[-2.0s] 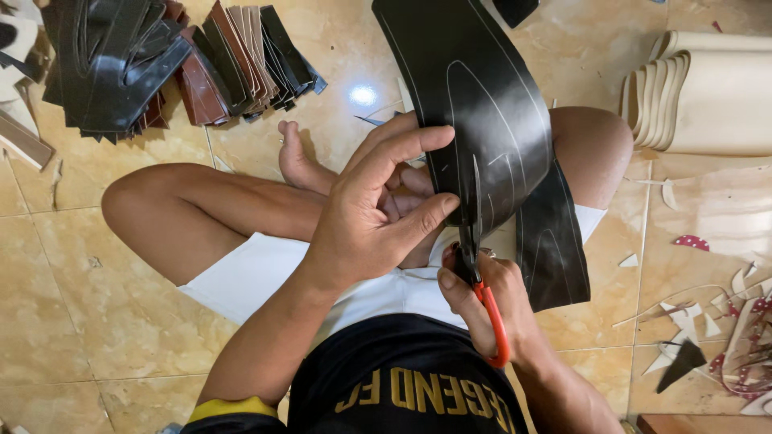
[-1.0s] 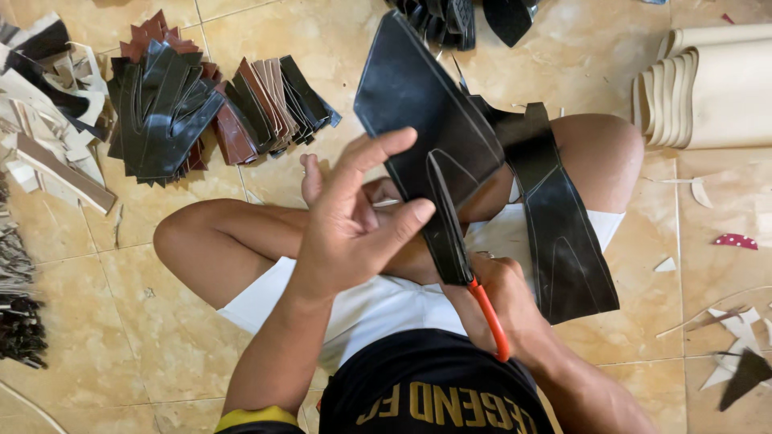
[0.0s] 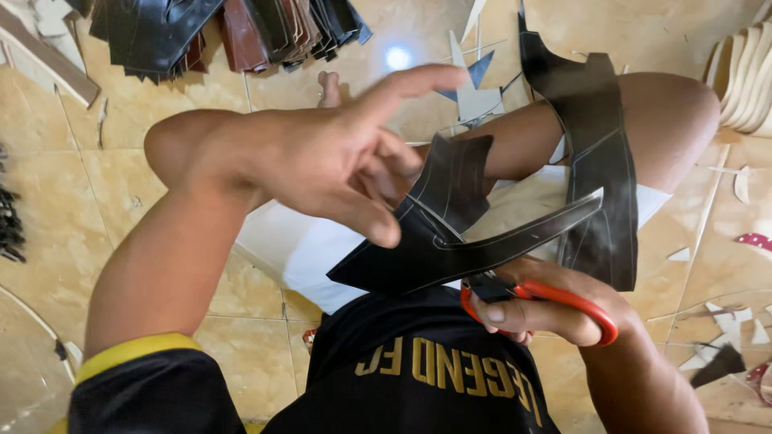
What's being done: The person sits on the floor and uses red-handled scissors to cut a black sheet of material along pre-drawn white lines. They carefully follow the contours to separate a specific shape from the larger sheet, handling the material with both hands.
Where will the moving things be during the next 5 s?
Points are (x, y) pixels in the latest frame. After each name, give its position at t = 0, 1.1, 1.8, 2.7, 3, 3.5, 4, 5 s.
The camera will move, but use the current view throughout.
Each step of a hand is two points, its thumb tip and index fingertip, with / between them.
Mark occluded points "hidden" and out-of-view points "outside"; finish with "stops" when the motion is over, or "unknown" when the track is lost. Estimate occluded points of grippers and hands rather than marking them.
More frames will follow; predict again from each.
red-handled scissors: (489, 287) (507, 278) (498, 277) (497, 224) (554, 249) (590, 314) (631, 278) (719, 148)
black leather piece with U-shaped outline: (422, 241) (475, 178) (472, 159) (468, 215) (544, 253) (542, 268) (538, 232) (588, 99)
left hand: (384, 228)/(444, 100) (469, 227)/(461, 122) (459, 177)/(438, 72) (484, 168)/(478, 69) (569, 222)/(592, 131) (558, 274)/(617, 246) (556, 196)/(586, 114) (450, 251)/(455, 210)
right hand: (497, 315)/(492, 317) (494, 308)/(472, 272) (466, 274)/(468, 290) (468, 245)/(467, 239) (518, 253)/(516, 246) (568, 323)/(564, 330) (607, 277)/(599, 307) (602, 116)/(640, 136)

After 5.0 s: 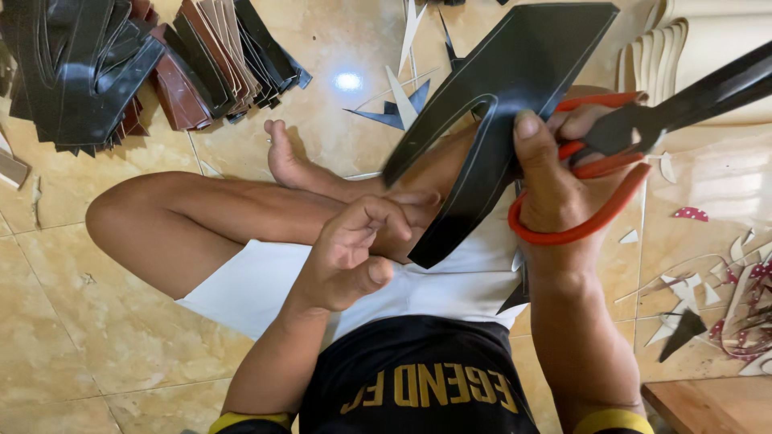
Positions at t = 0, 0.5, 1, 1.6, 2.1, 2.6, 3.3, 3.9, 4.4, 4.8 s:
red-handled scissors: (627, 133) (497, 201) (461, 235) (484, 240) (486, 251) (470, 249) (471, 251) (487, 248) (468, 203) (434, 238)
black leather piece with U-shaped outline: (507, 102) (403, 119) (388, 83) (425, 55) (443, 63) (376, 112) (394, 140) (426, 172) (412, 180) (265, 52)
left hand: (410, 270)/(407, 228) (425, 185)/(413, 118) (433, 179)/(406, 100) (445, 185)/(428, 106) (425, 183)/(390, 102) (415, 166)/(386, 73) (421, 183)/(401, 103) (447, 207)/(433, 126) (417, 207)/(405, 131) (289, 140)/(252, 73)
right hand: (523, 117)/(559, 130) (463, 197)/(458, 202) (432, 245)/(447, 243) (443, 231)/(456, 236) (454, 238)/(461, 246) (444, 262)/(442, 251) (438, 255)/(456, 263) (445, 224)/(459, 232) (440, 214)/(450, 226) (417, 258)/(426, 258)

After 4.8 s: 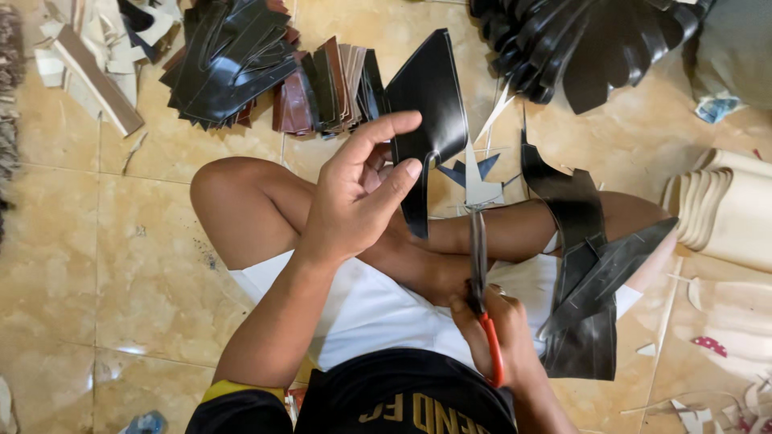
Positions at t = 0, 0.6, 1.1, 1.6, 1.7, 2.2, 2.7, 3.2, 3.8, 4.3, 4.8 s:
red-handled scissors: (478, 289) (473, 291) (477, 299) (492, 297) (492, 296) (504, 306) (652, 324) (690, 372) (516, 304) (500, 280) (475, 293)
black leather piece with U-shaped outline: (425, 108) (451, 140) (459, 148) (480, 154) (478, 154) (243, 50) (222, 93) stops
narrow pointed black leather strip: (609, 268) (609, 268) (609, 268) (609, 268) (609, 268) (609, 268) (609, 268) (651, 279) (466, 197) (436, 213) (450, 155)
left hand: (417, 169)/(412, 118) (441, 202)/(434, 154) (449, 211)/(449, 164) (454, 212)/(464, 162) (444, 213)/(457, 165) (212, 54)/(187, 40) (523, 292)/(519, 242) (630, 299)/(635, 266) (494, 208)/(488, 178) (470, 220)/(471, 204) (469, 208)/(447, 165)
right hand: (459, 302)/(464, 306) (445, 286)/(456, 313) (450, 291)/(458, 317) (469, 299)/(480, 317) (471, 298)/(490, 321) (484, 307)/(494, 313) (623, 319)/(656, 324) (661, 344)/(679, 350) (494, 310)/(496, 303) (476, 277)/(477, 294) (453, 295)/(451, 301)

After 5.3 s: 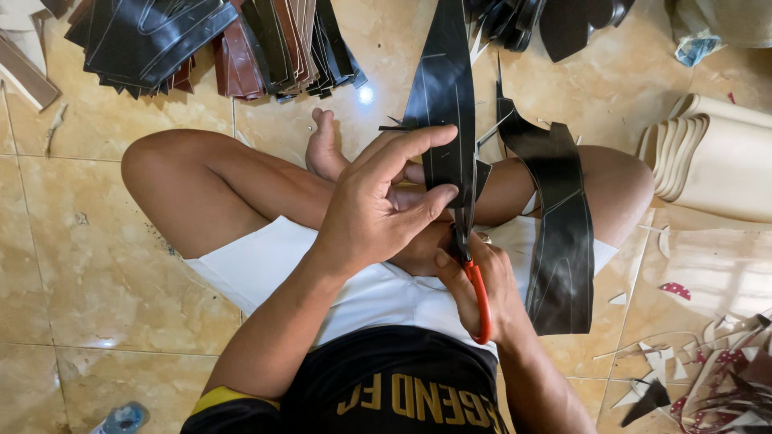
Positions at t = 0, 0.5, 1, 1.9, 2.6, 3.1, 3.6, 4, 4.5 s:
red-handled scissors: (466, 251) (457, 261) (473, 262) (483, 261) (481, 260) (466, 257) (469, 261) (481, 250) (477, 249)
narrow pointed black leather strip: (444, 108) (425, 129) (459, 155) (433, 213) (357, 80) (452, 129) (456, 138) (472, 171) (468, 190)
left hand: (451, 193)/(447, 131) (437, 165)/(413, 83) (462, 201)/(462, 123) (424, 235)/(447, 203) (335, 128)/(323, 115) (446, 203)/(448, 148) (454, 203)/(457, 146) (469, 197)/(472, 132) (468, 213)/(472, 143)
right hand: (438, 255)/(448, 255) (437, 261)/(447, 277) (444, 250)/(454, 258) (464, 278)/(463, 272) (460, 264)/(465, 284) (438, 263)/(447, 253) (445, 257)/(451, 277) (453, 238)/(457, 239) (451, 239)/(459, 261)

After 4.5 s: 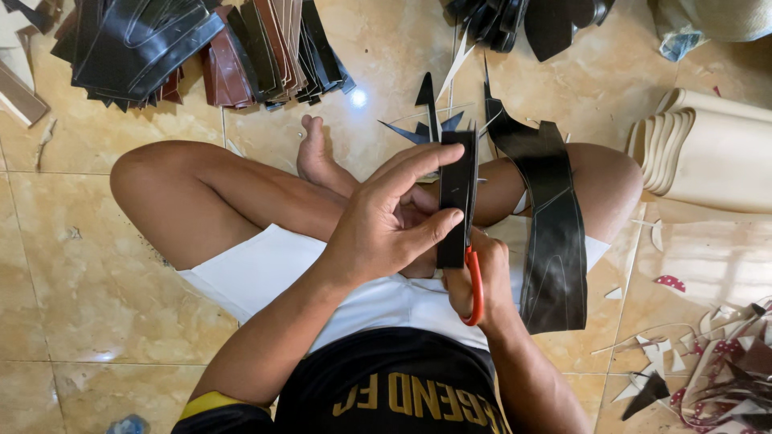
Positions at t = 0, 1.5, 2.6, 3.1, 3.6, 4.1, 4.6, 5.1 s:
red-handled scissors: (469, 251) (612, 319) (530, 305) (529, 298) (584, 285) (602, 269) (492, 300) (490, 296)
long black leather sheet with white outlines: (551, 205) (563, 238) (540, 205) (529, 196) (508, 194) (549, 189) (548, 143) (551, 157)
triangular black leather piece: hidden hidden (641, 264) (646, 268) (627, 273) stops
left hand: (455, 216)/(456, 148) (538, 222)/(530, 207) (542, 239)/(543, 231) (541, 247)/(538, 241) (490, 255)/(492, 241) (462, 242)/(456, 178) (498, 229)/(520, 126) (497, 244)/(522, 137)
right hand: (443, 242)/(453, 263) (588, 316)/(607, 315) (515, 314)/(504, 314) (514, 303)/(504, 323) (559, 287)/(534, 280) (539, 258)/(540, 250) (470, 309)/(469, 295) (467, 301)/(469, 304)

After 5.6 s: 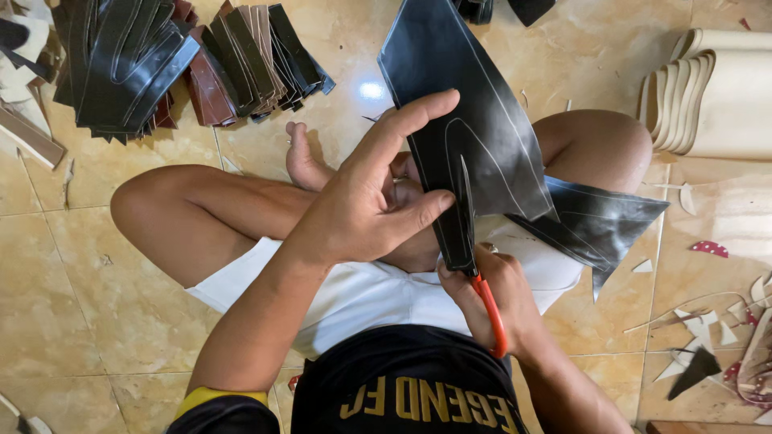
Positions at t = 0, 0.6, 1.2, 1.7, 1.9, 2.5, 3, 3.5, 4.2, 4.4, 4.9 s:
red-handled scissors: (473, 268) (471, 272) (473, 271) (477, 307) (478, 308) (503, 320) (497, 327) (487, 239) (483, 268) (494, 253) (500, 267)
long black leather sheet with white outlines: (458, 121) (448, 133) (444, 204) (463, 233) (471, 215) (460, 196) (445, 191) (448, 215) (446, 243) (435, 259) (419, 263)
left hand: (444, 199)/(437, 98) (430, 180)/(425, 94) (392, 219)/(372, 135) (422, 279)/(466, 191) (430, 275)/(448, 186) (444, 282)/(429, 180) (435, 236)/(408, 146) (450, 239)/(425, 158) (448, 231)/(432, 155) (437, 225)/(440, 176) (425, 250)/(446, 212)
right hand: (443, 267)/(453, 271) (448, 281)/(458, 286) (462, 296)/(460, 309) (480, 344)/(483, 354) (478, 345)/(477, 355) (470, 341)/(458, 322) (455, 315)/(457, 325) (477, 251)/(462, 249) (452, 262)/(455, 259) (464, 272)/(464, 262) (485, 286)/(491, 274)

